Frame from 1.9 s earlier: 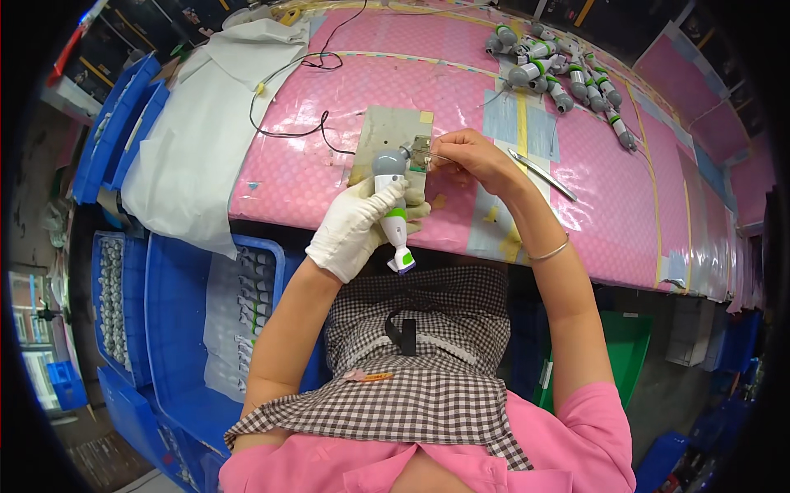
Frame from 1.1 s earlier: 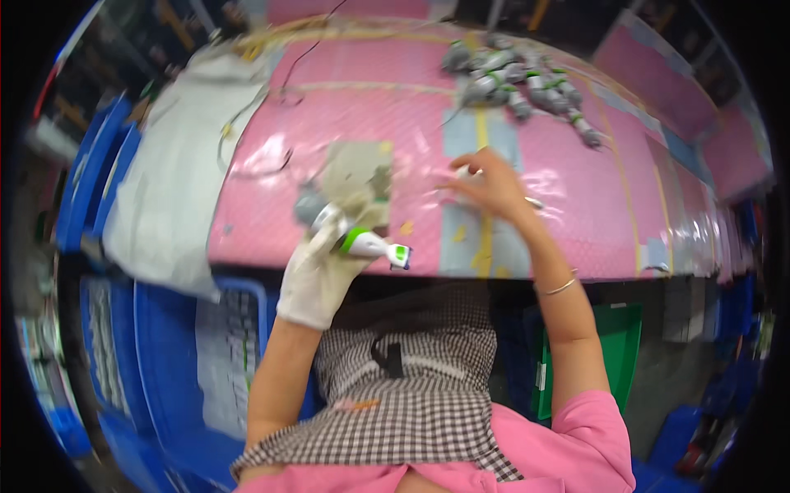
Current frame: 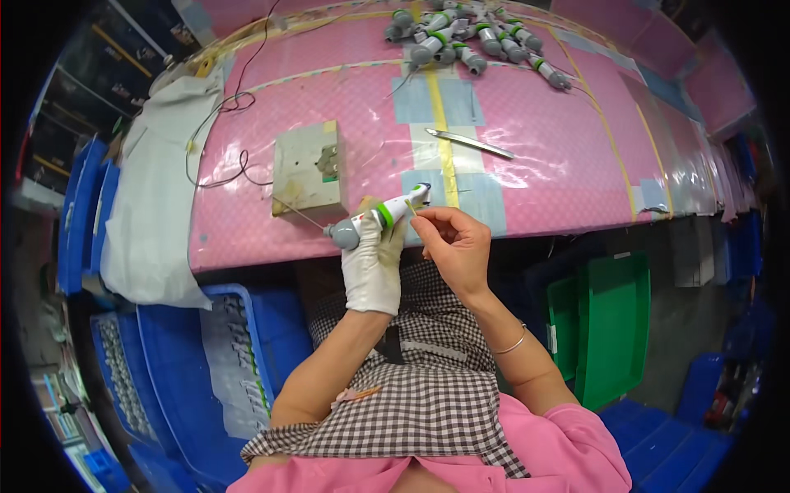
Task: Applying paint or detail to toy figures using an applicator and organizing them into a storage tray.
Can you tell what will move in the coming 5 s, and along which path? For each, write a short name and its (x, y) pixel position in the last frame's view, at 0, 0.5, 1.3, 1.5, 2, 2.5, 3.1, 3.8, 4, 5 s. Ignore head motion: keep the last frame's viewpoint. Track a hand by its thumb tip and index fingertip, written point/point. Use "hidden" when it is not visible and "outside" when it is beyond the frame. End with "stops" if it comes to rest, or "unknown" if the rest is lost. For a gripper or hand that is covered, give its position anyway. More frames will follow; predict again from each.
white and green toy arm: (380, 216) (382, 216) (384, 214) (360, 232) (260, 445) hidden hidden hidden hidden hidden
white and green toy arm: (430, 47) (430, 47) (430, 47) hidden hidden hidden (429, 25) (303, 153) (299, 166) (362, 252)
thin applicator stick: (416, 214) (408, 213) (403, 218) hidden hidden hidden (375, 128) stops
left hand: (367, 219)/(366, 207) (372, 214)/(374, 202) (380, 209)/(384, 203) (359, 230)/(347, 221) (264, 430)/(261, 427) (290, 425)/(284, 415) (189, 327)/(175, 318) (259, 135)/(281, 119) (254, 149)/(288, 128) (320, 209)/(382, 215)
right hand: (418, 220)/(419, 215) (409, 221)/(414, 221) (412, 222)/(419, 225) (444, 158)/(446, 165) (420, 96)/(415, 79) (442, 81)/(443, 75) (427, 43)/(419, 23) (365, 175)/(332, 158) (346, 221)/(327, 186) (367, 146)/(362, 151)

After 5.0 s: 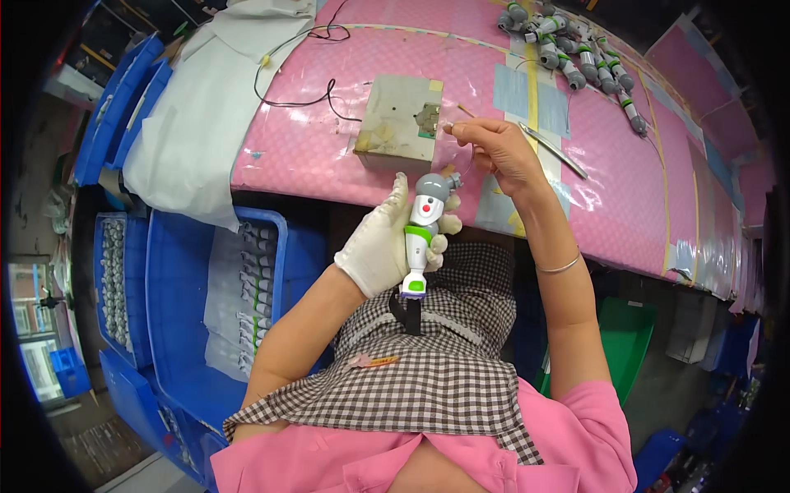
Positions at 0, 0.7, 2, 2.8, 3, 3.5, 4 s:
white and green toy arm: (422, 232) (387, 170) (234, 252) hidden hidden hidden hidden
white and green toy arm: (548, 49) (548, 49) (548, 49) (548, 49) (548, 49) (570, 64) (500, 69)
left hand: (395, 177)/(454, 202) (400, 143)/(410, 145) (244, 261)/(243, 249) (252, 235)/(247, 230) (253, 236)/(249, 231) (184, 234)/(175, 233) (503, 84)/(497, 58)
right hand: (459, 129)/(450, 132) (451, 130)/(453, 133) (499, 134)/(488, 106) (621, 143)/(620, 142) (608, 111)/(608, 115) (579, 74)/(592, 79) (576, 101)/(555, 63)

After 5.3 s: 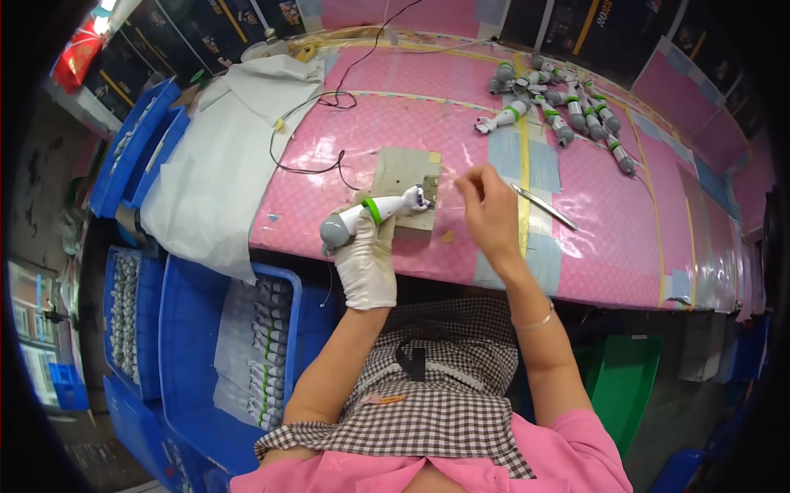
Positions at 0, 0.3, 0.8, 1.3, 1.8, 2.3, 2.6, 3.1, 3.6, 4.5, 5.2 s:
white and green toy arm: (373, 212) (374, 215) (373, 214) (372, 216) (370, 213) (386, 230) (404, 258) (361, 204) (381, 230) (385, 232) (379, 227)
thin applicator stick: (458, 182) (398, 214) (399, 208) (399, 207) (441, 205) (452, 194) (458, 189) (466, 181) (399, 222) (409, 218) (394, 223)
left hand: (363, 213)/(352, 205) (371, 216)/(361, 211) (364, 214)/(364, 207) (370, 216)/(361, 213) (357, 212)/(346, 199) (346, 184)/(406, 179) (371, 212)/(429, 218) (340, 205)/(340, 180) (376, 239)/(364, 219) (392, 247)/(368, 226) (373, 229)/(368, 222)
right hand: (458, 186)/(464, 185) (401, 222)/(404, 216) (404, 216)/(407, 214) (404, 217)/(409, 215) (447, 204)/(448, 202) (452, 178)/(441, 179) (475, 159)/(463, 150) (474, 184)/(484, 181) (411, 226)/(409, 216) (416, 226)/(417, 223) (402, 231)/(403, 228)

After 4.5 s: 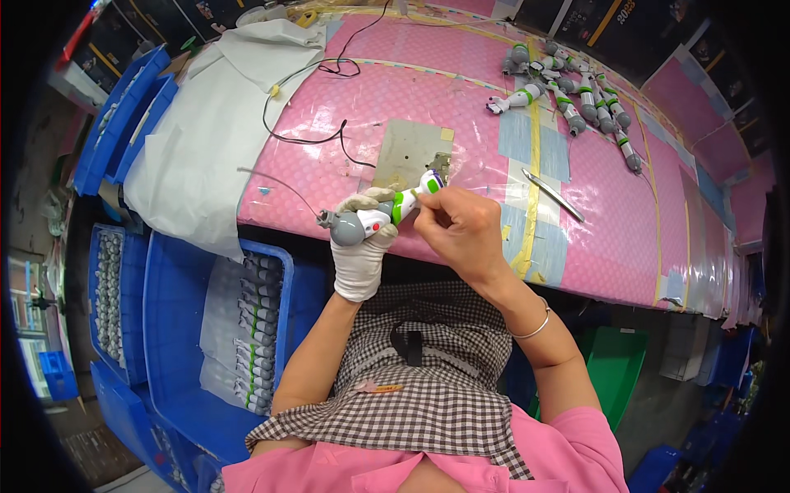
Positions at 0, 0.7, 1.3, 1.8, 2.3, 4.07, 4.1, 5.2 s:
white and green toy arm: (390, 211) (382, 205) (382, 205) (381, 206) (367, 214) (399, 218) (400, 218) (318, 259)
thin applicator stick: (417, 197) (400, 202) (395, 210) (398, 207) (491, 150) (501, 164) stops
left hand: (397, 228)/(371, 203) (376, 207)/(370, 199) (377, 209)/(368, 197) (375, 209)/(365, 198) (343, 195)/(366, 176) (410, 202)/(412, 197) (410, 200)/(413, 196) (311, 249)/(326, 238)
right hand: (425, 207)/(427, 204) (408, 212)/(411, 208) (405, 216)/(408, 219) (406, 218)/(406, 215) (498, 152)/(497, 148) (452, 175)/(446, 191) (452, 174)/(447, 191) (482, 153)/(472, 154)

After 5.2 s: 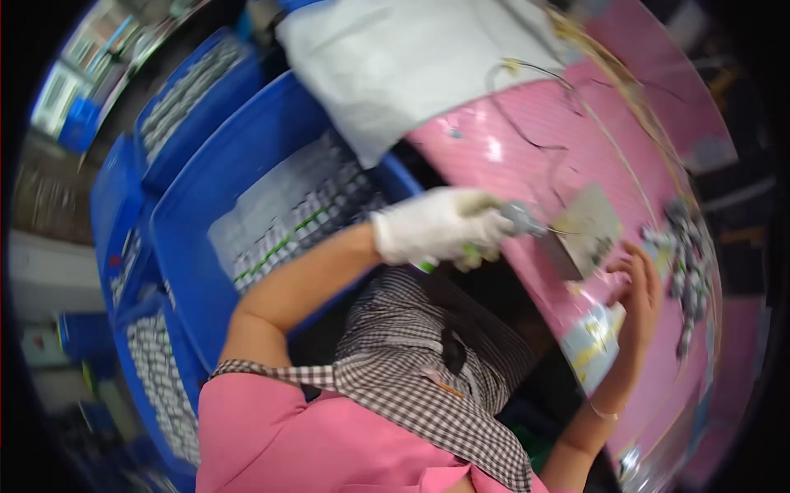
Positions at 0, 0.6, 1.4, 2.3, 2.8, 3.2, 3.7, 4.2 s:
white and green toy arm: (481, 234) (320, 163) hidden hidden hidden hidden hidden hidden
white and green toy arm: hidden hidden (667, 280) (577, 262) (551, 299) (555, 291) (568, 266) (566, 268)
left hand: (493, 224)/(495, 222) (320, 172)/(323, 169) (365, 100)/(361, 82) (586, 214)/(606, 242) (563, 245)/(576, 285) (572, 292)/(563, 290) (582, 246)/(580, 249) (581, 246)/(581, 246)
right hand: (636, 264)/(626, 257) (683, 290)/(684, 284) (642, 283)/(644, 288) (591, 304)/(586, 291) (637, 270)/(631, 259) (605, 258)/(596, 261) (599, 253)/(588, 262) (597, 248)/(585, 258)

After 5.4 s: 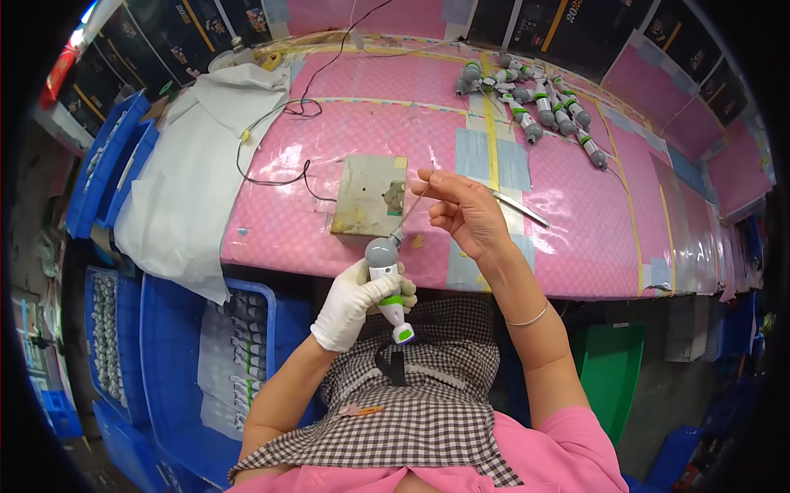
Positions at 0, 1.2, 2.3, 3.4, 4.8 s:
white and green toy arm: (389, 290) (375, 248) (113, 207) hidden hidden
white and green toy arm: (525, 120) (525, 120) hidden (464, 181) (381, 293)
left hand: (398, 273)/(399, 268) (373, 223)/(384, 220) (112, 200)/(120, 195) (431, 158)/(437, 156) (396, 272)/(400, 275)
right hand: (440, 176)/(423, 175) (409, 198)/(413, 216) (505, 170)/(501, 168) (478, 204)/(486, 162) (421, 197)/(415, 201)

